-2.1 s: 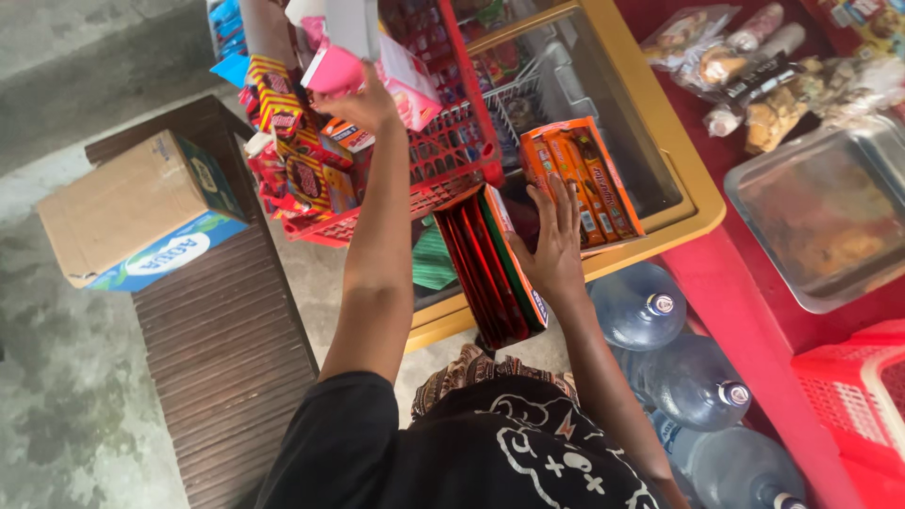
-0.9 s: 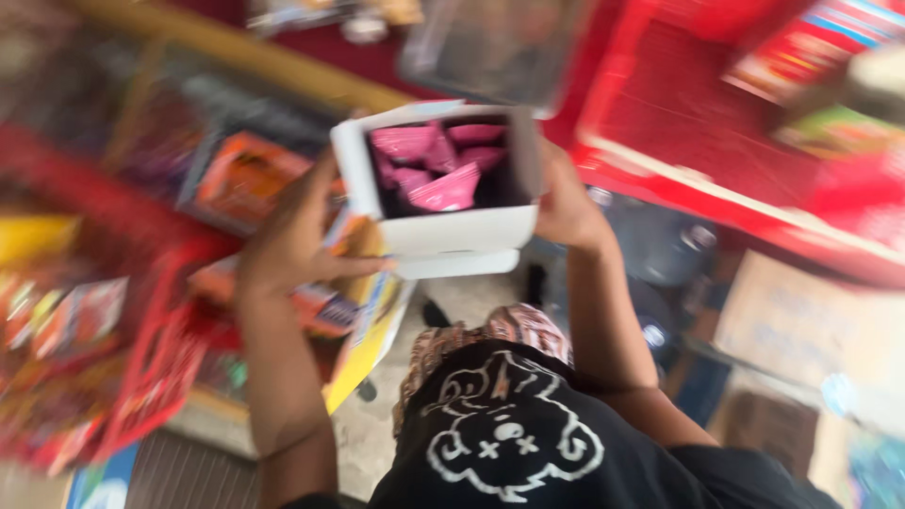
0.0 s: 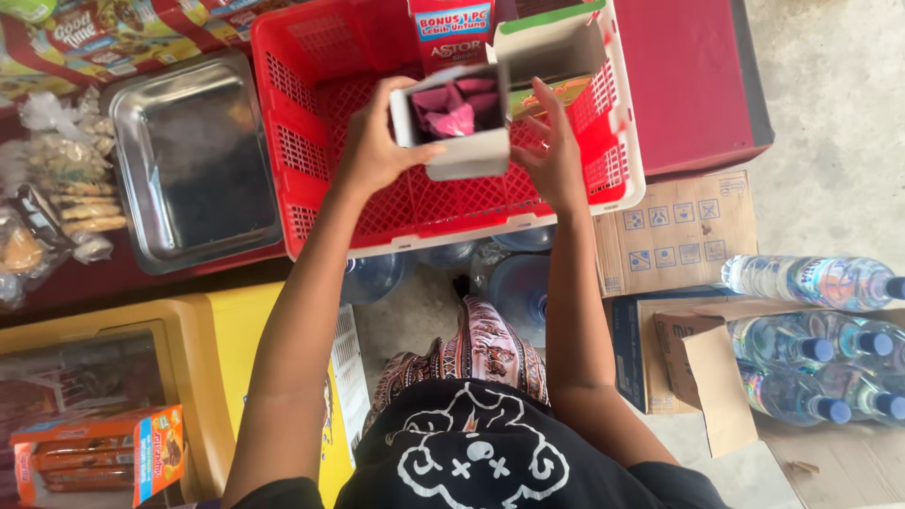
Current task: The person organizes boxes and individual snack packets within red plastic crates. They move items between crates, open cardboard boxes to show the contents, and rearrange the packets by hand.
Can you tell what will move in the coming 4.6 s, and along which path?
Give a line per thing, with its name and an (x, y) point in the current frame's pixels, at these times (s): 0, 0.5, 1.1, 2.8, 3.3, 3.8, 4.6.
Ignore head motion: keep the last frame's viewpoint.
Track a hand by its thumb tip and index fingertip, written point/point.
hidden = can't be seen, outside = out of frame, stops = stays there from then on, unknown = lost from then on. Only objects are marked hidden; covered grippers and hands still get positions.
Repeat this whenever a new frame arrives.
pink Ahh snack box: (455, 120) (360, 72) (372, 40) (367, 102) (398, 50) (402, 45) (449, 27)
left hand: (443, 151)/(412, 85) (325, 75)/(296, 16) (349, 22)/outside (338, 113)/(322, 77) (371, 27)/outside (362, 52)/outside outside
right hand: (503, 149)/(536, 82) (500, 160)/(519, 111) (497, 160)/(514, 113) (407, 178)/(399, 123) (412, 180)/(404, 135) (403, 173)/(392, 126) (96, 483)/(36, 479)

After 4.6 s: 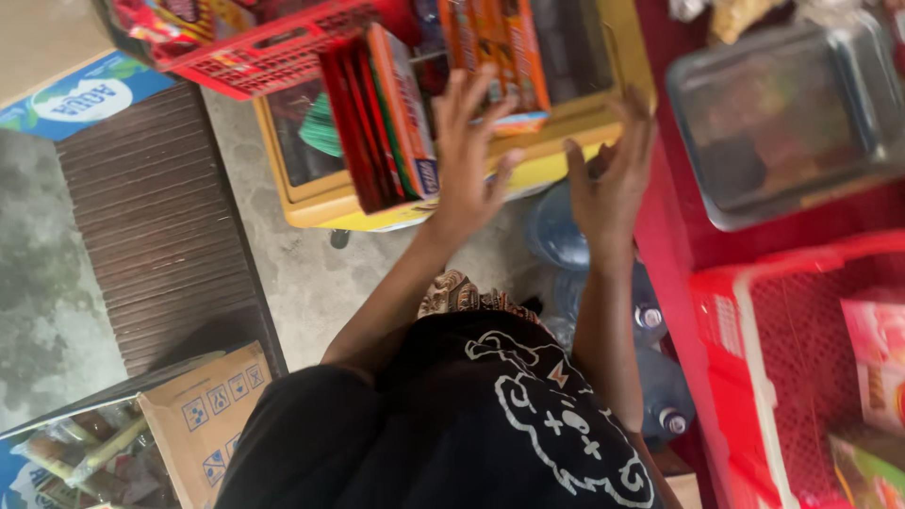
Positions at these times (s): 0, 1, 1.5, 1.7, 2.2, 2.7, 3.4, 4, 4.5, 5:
orange Better box of red packets: (379, 120) (393, 113) (422, 92) (525, 97) (891, 337) (850, 294) (835, 281) (869, 293) stops
left hand: (523, 148)/(514, 99) (358, 116)/(316, 58) (357, 96)/(361, 50) (425, 99)/(448, 34) (773, 297)/(817, 230) (788, 341)/(849, 271) (786, 319)/(899, 270) (776, 291)/outside (781, 293)/outside (781, 280)/(904, 273)
right hand: (574, 140)/(613, 99) (415, 112)/(419, 91) (480, 111)/(483, 84) (584, 155)/(596, 125) outside (892, 342)/(884, 334) (861, 318)/(859, 319) (767, 314)/(884, 313) (777, 302)/(891, 310) outside

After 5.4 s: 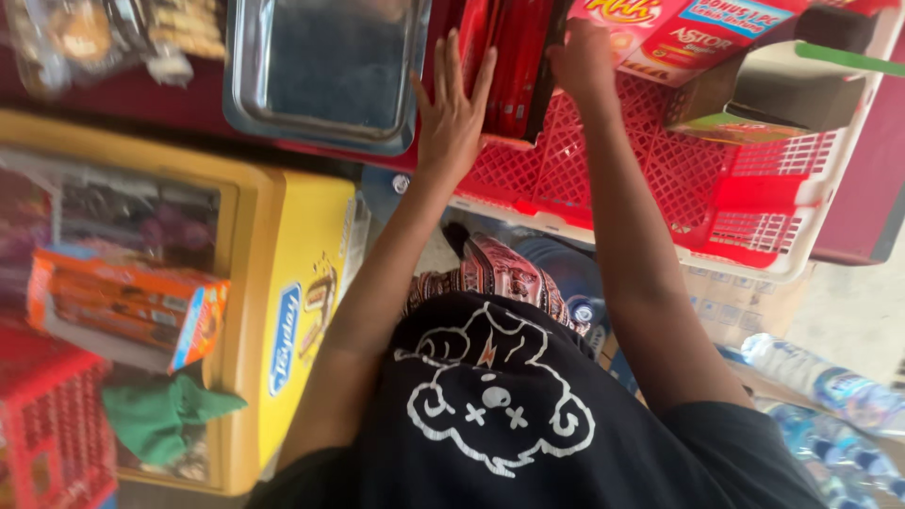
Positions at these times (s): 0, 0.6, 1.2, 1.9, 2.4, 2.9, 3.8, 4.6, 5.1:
orange Better box of red packets: (512, 68) (521, 45) stops
orange Superstar wafer box: (124, 308) (124, 308) (131, 292) (469, 218) (638, 139) (625, 128) (618, 132) (601, 134) (603, 115)
left hand: (455, 107)/(491, 42) (358, 221)/(266, 191) (149, 370)/(139, 355) (283, 324)/(254, 236) (552, 200)/(545, 129) (553, 192)/(549, 132) (546, 192)/(541, 129) (549, 182)/(543, 121) (548, 180)/(539, 115)
right hand: (552, 45)/(565, 29) (340, 158)/(328, 112) (187, 271)/(186, 253) (581, 236)/(598, 204) (731, 112)/(722, 94) (636, 152)/(676, 89) (660, 182)/(670, 170) (620, 120)/(633, 99) (656, 59)/(643, 47)

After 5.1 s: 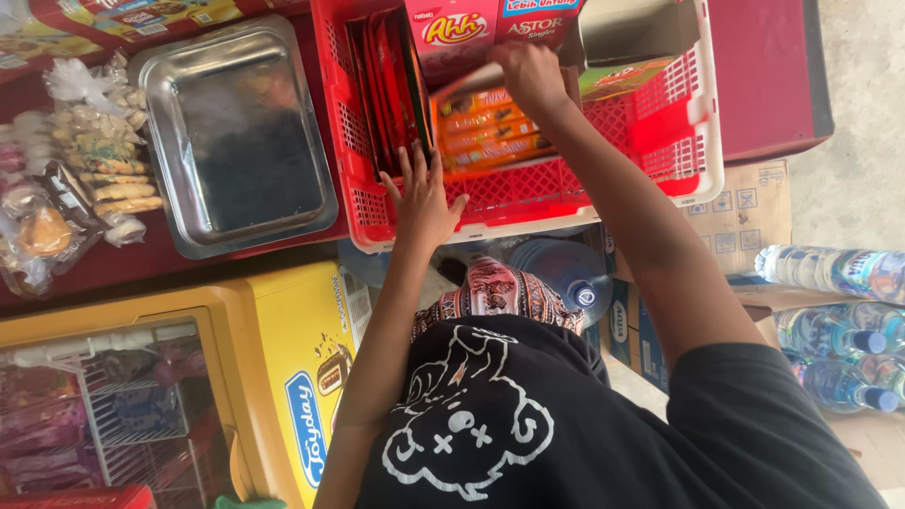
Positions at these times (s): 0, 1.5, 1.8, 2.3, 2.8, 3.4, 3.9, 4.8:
orange Superstar wafer box: (492, 124) (496, 102) stops
yellow striped box of red sachets with white flap: outside outside outside outside outside outside outside (348, 351)
left hand: (466, 199)/(433, 148) (455, 180)/(422, 140) (361, 221)/(311, 213) outside outside outside outside (298, 388)/(224, 326)
right hand: (509, 63)/(495, 59) (480, 182)/(460, 128) (333, 230)/(296, 203) outside outside outside outside (387, 354)/(378, 292)

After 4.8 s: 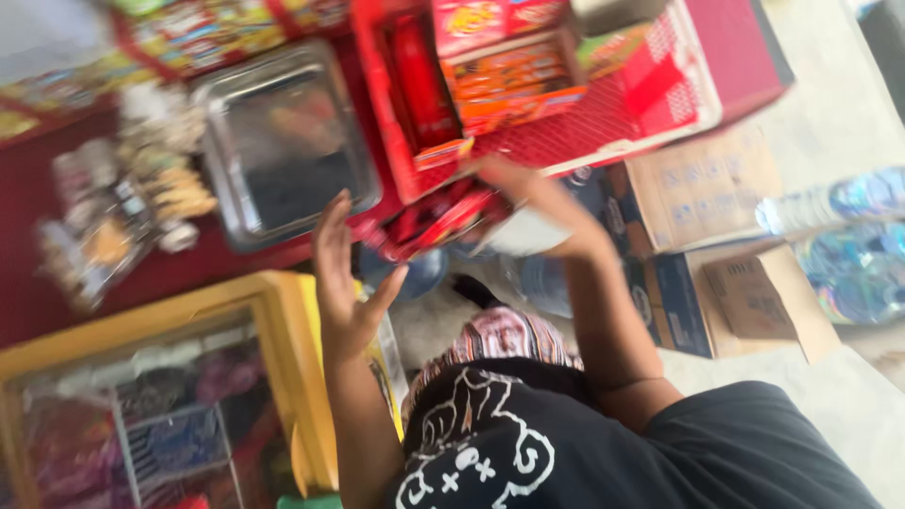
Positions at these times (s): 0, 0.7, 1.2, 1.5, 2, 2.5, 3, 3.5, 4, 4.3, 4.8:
yellow striped box of red sachets with white flap: (445, 219) (635, 47) (641, 30) stops
left hand: (401, 266)/(336, 203) (526, 149)/(520, 111) (512, 141)/(506, 111) (508, 135)/(499, 102) (464, 134)/(413, 100) (209, 491)/outside outside outside outside outside outside
right hand: (474, 235)/(462, 173) (641, 76)/(648, 28) (680, 21)/outside (683, 55)/outside (483, 96)/(493, 39) (200, 432)/(142, 423) outside outside outside outside outside

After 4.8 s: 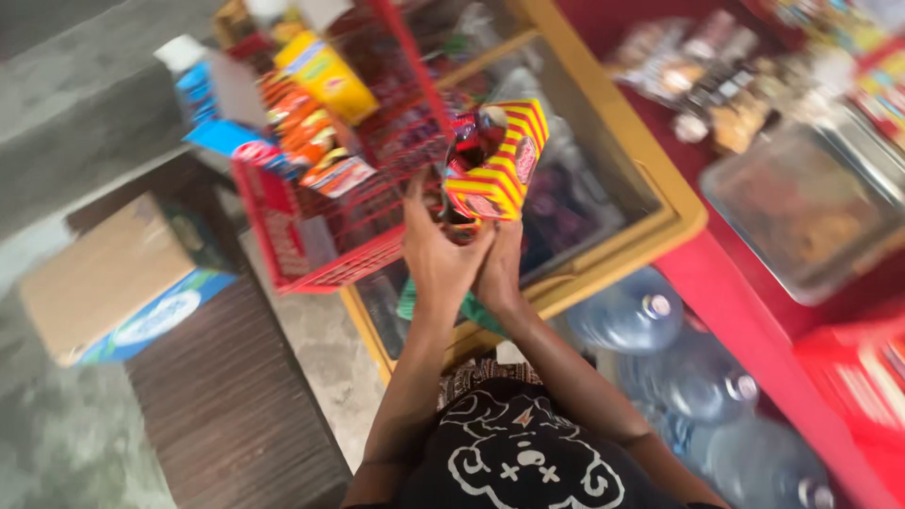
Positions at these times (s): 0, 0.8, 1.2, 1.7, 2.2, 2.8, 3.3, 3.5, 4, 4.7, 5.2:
yellow and red striped box with round opening: (492, 163) outside outside outside outside outside outside outside outside outside hidden
left hand: (495, 215)/(421, 164) outside outside outside outside outside outside outside outside outside (786, 277)/(755, 231)
right hand: (487, 220)/(491, 186) (853, 341)/outside outside outside outside outside outside outside outside outside (811, 250)/(855, 225)

